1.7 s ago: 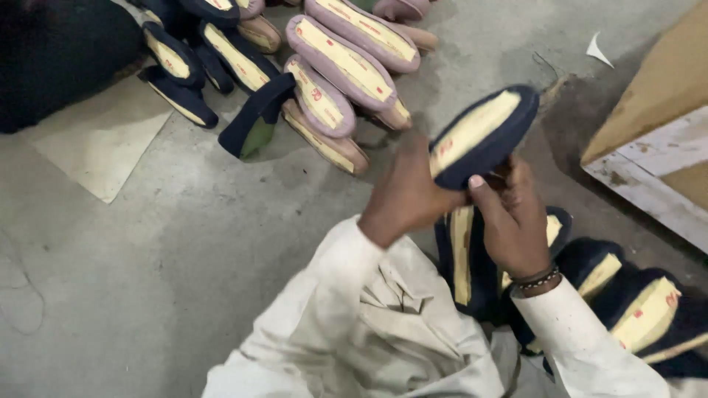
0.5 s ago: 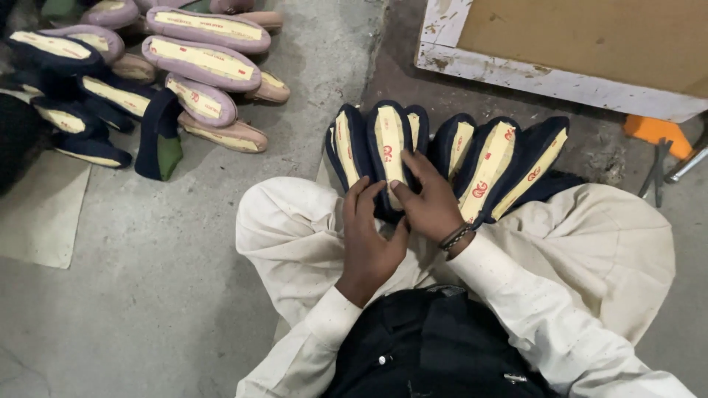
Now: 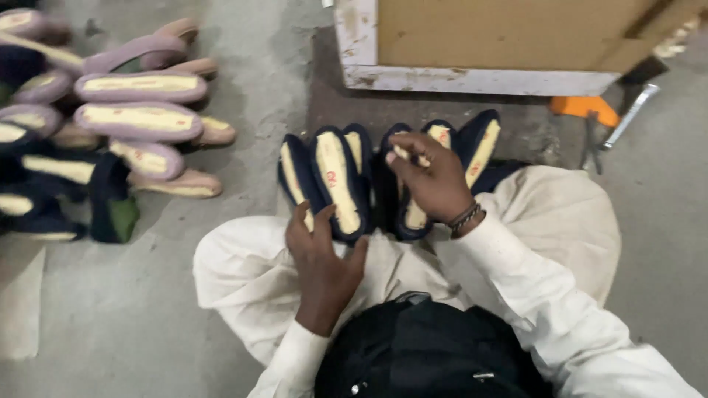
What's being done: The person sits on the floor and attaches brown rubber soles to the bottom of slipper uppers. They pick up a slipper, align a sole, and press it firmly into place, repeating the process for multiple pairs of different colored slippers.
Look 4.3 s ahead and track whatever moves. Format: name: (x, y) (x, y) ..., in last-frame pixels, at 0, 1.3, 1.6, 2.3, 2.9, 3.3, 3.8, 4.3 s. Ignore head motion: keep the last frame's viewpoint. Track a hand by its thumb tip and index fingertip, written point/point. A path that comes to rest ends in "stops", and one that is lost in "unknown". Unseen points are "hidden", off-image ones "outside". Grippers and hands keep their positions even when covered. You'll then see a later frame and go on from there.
navy slipper: (338, 182) (338, 182) (338, 182) (338, 182) (345, 187) (394, 213) (539, 232) (550, 243)
brown rubber sole: hidden (408, 44) (414, 41) (422, 118) (405, 200) (523, 217) (614, 281) (572, 278)
brown board lid of the heating box: (498, 33) hidden hidden (493, 23) (474, 64) stops
left hand: (367, 240)/(334, 206) (490, 37)/(486, 16) (513, 46)/(504, 35) (411, 181)/(405, 147) (360, 159)/(306, 148) (429, 196)/(375, 139) (555, 191)/(553, 145) (542, 196)/(584, 186)

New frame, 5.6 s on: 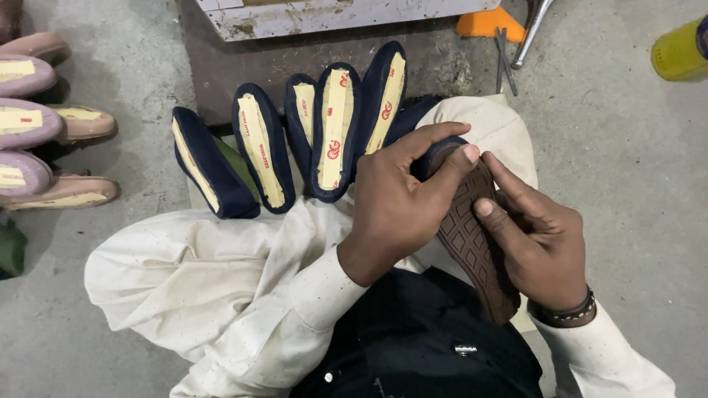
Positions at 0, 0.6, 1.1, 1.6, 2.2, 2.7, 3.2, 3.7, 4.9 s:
navy slipper: (445, 193) (481, 173) (489, 200) (478, 203) (480, 200) (506, 194) (498, 203) (471, 238) (455, 234)
brown rubber sole: (470, 232) (542, 208) (502, 221) (488, 216) (492, 215) (498, 225) (490, 235) (459, 239) (450, 234)
left hand: (472, 151)/(469, 131) (431, 203)/(405, 188) (456, 277)/(455, 204) (452, 275)/(452, 204) (484, 266)/(470, 174) (523, 226)/(504, 150) (500, 205)/(501, 164) (481, 178)/(473, 153) (478, 195)/(442, 192)
right hand: (480, 208)/(494, 160) (574, 209)/(627, 155) (548, 196)/(578, 167) (523, 187)/(546, 155) (517, 197)/(537, 159) (523, 219)/(524, 224) (510, 216)/(530, 217) (510, 182)/(502, 156) (464, 226)/(481, 198)

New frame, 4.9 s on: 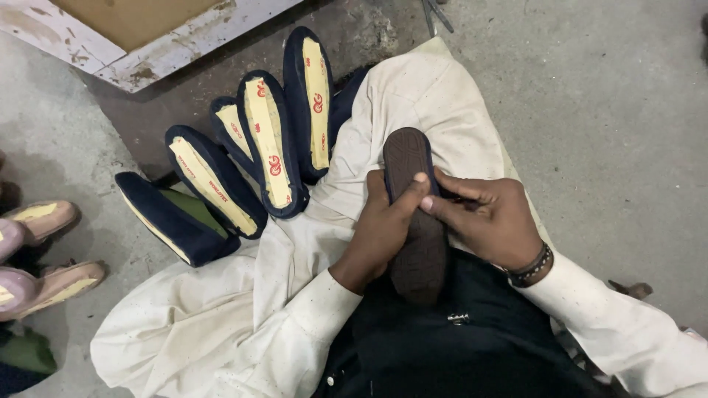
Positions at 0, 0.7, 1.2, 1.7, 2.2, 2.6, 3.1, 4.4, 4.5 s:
navy slipper: (418, 214) (420, 208) (435, 199) (429, 198) (435, 197) (428, 200) (428, 200) (412, 224) (410, 227)
brown rubber sole: (415, 216) (411, 210) (428, 202) (423, 200) (423, 203) (420, 204) (417, 205) (402, 234) (401, 238)
left hand: (424, 172)/(398, 173) (417, 215)/(399, 180) (445, 216)/(397, 179) (457, 197)/(402, 174) (455, 213)/(419, 184) (482, 221)/(418, 187) (485, 232)/(418, 189) (413, 241)/(376, 182) (408, 239)/(377, 183)
right hand: (425, 203)/(434, 168) (420, 293)/(446, 204) (451, 243)/(473, 226) (445, 219)/(466, 209) (450, 253)/(473, 206) (475, 242)/(471, 213) (455, 267)/(471, 222) (420, 248)/(436, 217) (409, 246)/(425, 213)

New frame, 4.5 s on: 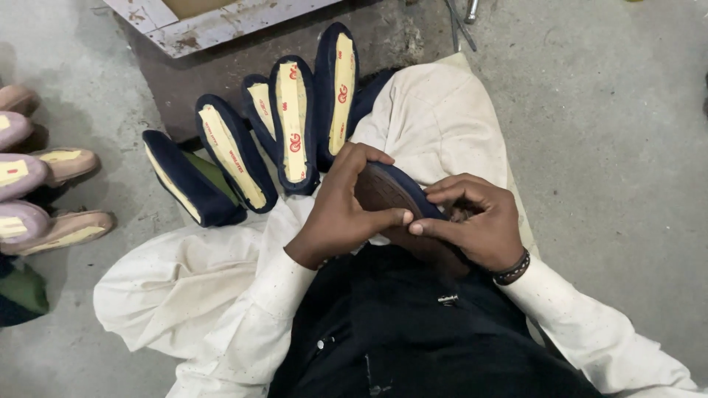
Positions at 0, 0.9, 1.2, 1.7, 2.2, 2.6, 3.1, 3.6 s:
navy slipper: (415, 210) (431, 213) (437, 231) (384, 193) (392, 197) (363, 213) (100, 315) (53, 383)
brown rubber sole: (405, 219) (425, 225) (406, 215) (374, 198) (394, 215) (367, 234) (104, 314) (49, 372)
left hand: (412, 218)/(391, 163) (386, 157)/(402, 176) (393, 141)/(414, 189) (295, 88)/(322, 158) (376, 173)/(392, 149) (366, 204)/(353, 176) (31, 346)/(58, 355) (83, 354)/(95, 367)
right hand: (410, 229)/(429, 200) (435, 158)/(415, 153) (420, 125)/(434, 176) (399, 274)/(385, 177) (414, 140)/(388, 123) (365, 163)/(358, 158) (241, 258)/(211, 227) (208, 297)/(198, 277)

